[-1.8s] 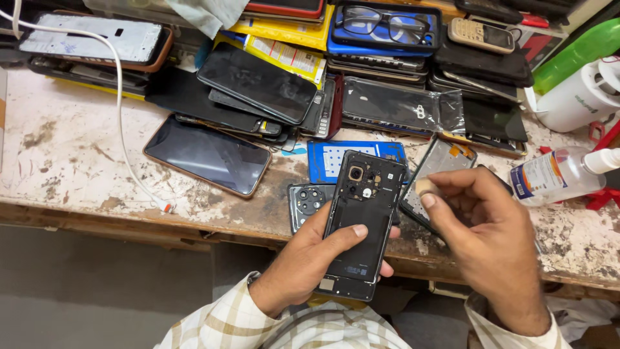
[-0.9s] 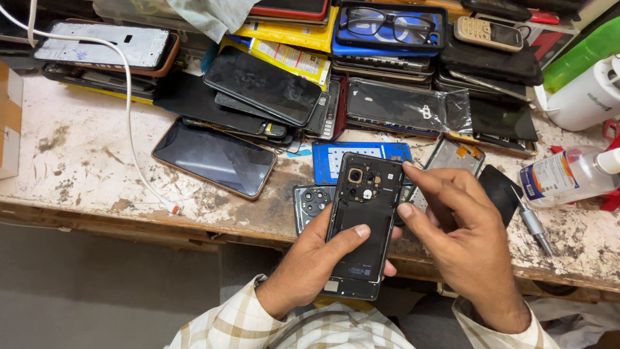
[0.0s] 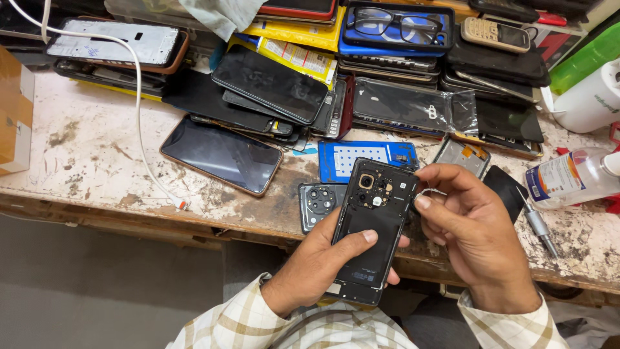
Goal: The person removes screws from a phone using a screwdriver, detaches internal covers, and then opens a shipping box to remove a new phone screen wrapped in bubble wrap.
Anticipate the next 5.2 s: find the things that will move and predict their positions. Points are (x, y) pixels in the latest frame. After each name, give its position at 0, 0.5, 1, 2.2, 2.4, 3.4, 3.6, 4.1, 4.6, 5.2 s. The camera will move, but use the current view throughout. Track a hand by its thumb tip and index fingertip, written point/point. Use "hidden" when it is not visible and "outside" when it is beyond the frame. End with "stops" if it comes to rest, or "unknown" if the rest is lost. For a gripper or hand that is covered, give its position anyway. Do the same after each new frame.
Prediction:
opened black smartphone: (370, 231) (366, 234) (362, 234) (364, 232) (359, 225) (360, 223) (362, 231) stops
black inner cover with graphite flap: (381, 196) (376, 199) (372, 197) (373, 195) (365, 190) (367, 191) (371, 198) (371, 204) (372, 206) (369, 202)
silver precision screwdriver: (539, 226) (539, 226) (539, 226) hidden hidden (561, 212) (494, 218) (404, 212) (401, 211) (394, 205)
flat metal pry tool: (431, 192) (422, 193) hidden (442, 179) (482, 168) (453, 206) stops
left hand: (369, 234)/(387, 212) (363, 239)/(380, 213) (360, 234)/(382, 209) (361, 234)/(375, 211) (362, 225)/(378, 208) (352, 219)/(377, 196) (343, 213)/(379, 200) (342, 216)/(376, 198) (346, 219)/(378, 204) (339, 212)/(377, 206)
right hand: (423, 202)/(418, 180) (415, 201)/(414, 178) (414, 198)/(410, 172) (443, 188)/(446, 175) (482, 175)/(484, 168) (551, 223)/(556, 212) (497, 233)/(504, 220) (414, 223)/(413, 208) (405, 224)/(411, 208) (395, 220)/(400, 202)

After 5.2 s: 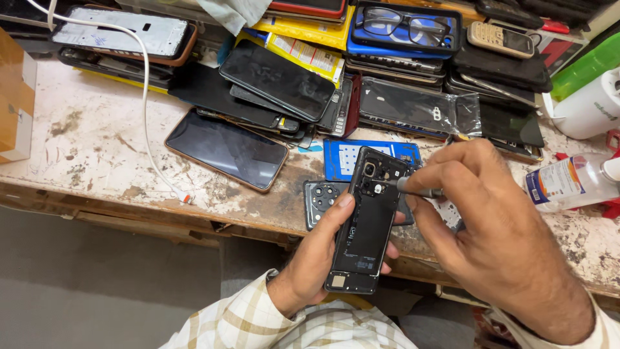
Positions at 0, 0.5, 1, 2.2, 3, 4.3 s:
opened black smartphone: (365, 221) (364, 220) (367, 218) (363, 209) (354, 213) (378, 226)
black inner cover with graphite flap: (377, 186) (374, 184) (378, 182) (370, 175) (359, 177) (389, 190)
silver precision screwdriver: (409, 185) (408, 184) (410, 179) (436, 169) (547, 171) (549, 218)
left hand: (345, 196)/(385, 191) (338, 192)/(389, 195) (340, 188)/(392, 193) (333, 181)/(387, 188) (324, 183)/(382, 188) (349, 192)/(403, 209)
right hand: (411, 201)/(418, 181) (412, 190)/(418, 165) (413, 176)/(427, 155) (445, 195)/(446, 179) (566, 179)/(559, 175) (409, 213)/(409, 200)

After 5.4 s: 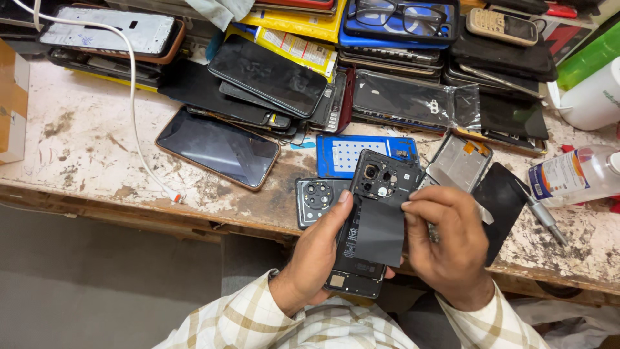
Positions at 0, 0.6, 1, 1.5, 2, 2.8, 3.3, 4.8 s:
opened black smartphone: (373, 224) (375, 229) (374, 232) (376, 233) (378, 229) (374, 230) (376, 233) (377, 236)
black inner cover with graphite flap: (385, 189) (392, 195) (392, 197) (394, 198) (393, 195) (389, 197) (391, 199) (393, 203)
left hand: (339, 192)/(387, 207) (349, 199)/(394, 221) (348, 200)/(391, 224) (352, 201)/(393, 225) (352, 200)/(396, 221) (348, 201)/(393, 218) (353, 204)/(395, 221) (352, 206)/(396, 225)
right hand: (407, 209)/(413, 203) (392, 222)/(409, 165) (390, 221)/(409, 170) (395, 223)/(409, 170) (403, 217)/(418, 164) (414, 206)/(421, 176) (417, 209)/(424, 178) (419, 212)/(428, 186)

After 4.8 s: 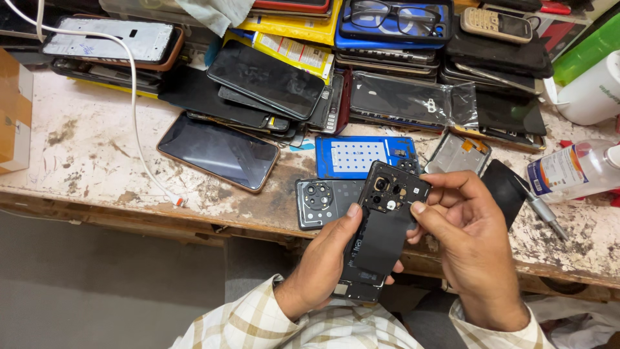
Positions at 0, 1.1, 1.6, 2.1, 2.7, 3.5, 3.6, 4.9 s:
opened black smartphone: (377, 233) (379, 237) (378, 238) (379, 238) (374, 240) (317, 182) (313, 178) (318, 177)
black inner cover with graphite flap: (392, 200) (394, 204) (392, 205) (394, 204) (399, 212) (352, 208) (342, 205) (345, 207)
flat metal pry tool: hidden hidden hidden hidden hidden (466, 195) (466, 195) (385, 198)
left hand: (351, 204)/(395, 221) (352, 207)/(399, 231) (352, 208)/(398, 229) (353, 207)/(398, 228) (339, 189)/(400, 231) (291, 186)/(342, 158) (273, 172)/(341, 157) (287, 178)/(341, 154)
right hand: (418, 209)/(426, 182) (420, 214)/(431, 191) (418, 215)/(431, 191) (422, 211)/(429, 185) (446, 208)/(442, 205) (370, 247)/(366, 241) (394, 245)/(388, 239) (396, 206)/(399, 198)

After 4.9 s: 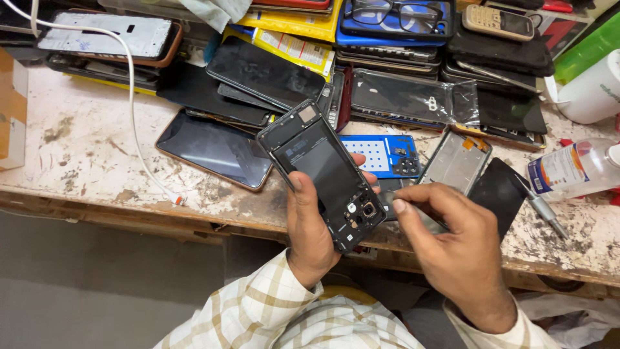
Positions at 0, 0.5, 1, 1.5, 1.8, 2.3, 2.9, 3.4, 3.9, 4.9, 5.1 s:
opened black smartphone: (322, 175) (319, 178) (314, 183) (317, 184) (319, 176) (306, 161) (302, 163) (285, 164) (269, 170) (340, 168) (391, 193)
black inner cover with graphite flap: (350, 207) (348, 209) (345, 212) (346, 214) (347, 200) (341, 181) (342, 182) (367, 169) (366, 186) (342, 175) (336, 172)
flat metal pry tool: (389, 197) (379, 198) (368, 198) (375, 197) (388, 178) (372, 182) hidden hidden (398, 166) (473, 182) (473, 182)
left hand: (291, 177)/(345, 152) (300, 184)/(348, 158) (298, 181)/(325, 157) (287, 175)/(334, 157) (282, 158)/(328, 145) (268, 160)/(321, 134) (267, 167)/(314, 139) (255, 164)/(301, 132) (225, 178)/(288, 140) (309, 166)/(329, 145) (275, 181)/(376, 194)
right hand: (401, 205)/(404, 197) (385, 207)/(390, 199) (373, 204)/(382, 202) (378, 202)/(381, 203) (388, 179)/(388, 164) (339, 219)/(359, 164) (344, 227)/(360, 167) (404, 166)/(400, 153) (394, 172)/(391, 161) (400, 195)/(392, 166) (450, 152)/(441, 132)

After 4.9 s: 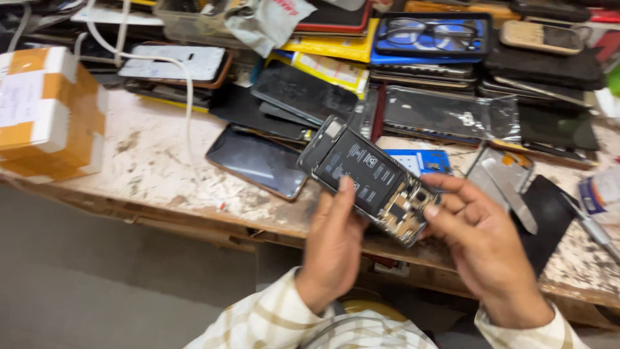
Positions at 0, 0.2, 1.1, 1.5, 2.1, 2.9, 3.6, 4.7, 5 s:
opened black smartphone: (368, 180) (424, 206) (393, 224) (392, 229) (352, 189) (381, 194) (396, 153) (401, 204) (401, 204)
flat metal pry tool: (510, 195) (510, 195) (510, 195) (510, 195) (510, 195) (510, 195) hidden hidden (504, 174)
white box with orange tape: (44, 114) (44, 114) (44, 114) (44, 114) (44, 114) (44, 114) (44, 114) (234, 133) (300, 184)
left hand: (337, 177)/(357, 158) (303, 190)/(402, 206) (355, 210)/(414, 227) (353, 211)/(413, 225) (311, 177)/(381, 172) (360, 189)/(390, 180) (91, 103)/outside (213, 201)/(131, 134) (270, 233)/(219, 148)
right hand: (430, 209)/(422, 179) (483, 166)/(474, 146) (420, 217)/(429, 208) (420, 219)/(429, 216) (505, 228)/(510, 219) (392, 250)/(413, 197) (402, 183)/(393, 151) (507, 198)/(526, 181) (514, 190)/(527, 179)

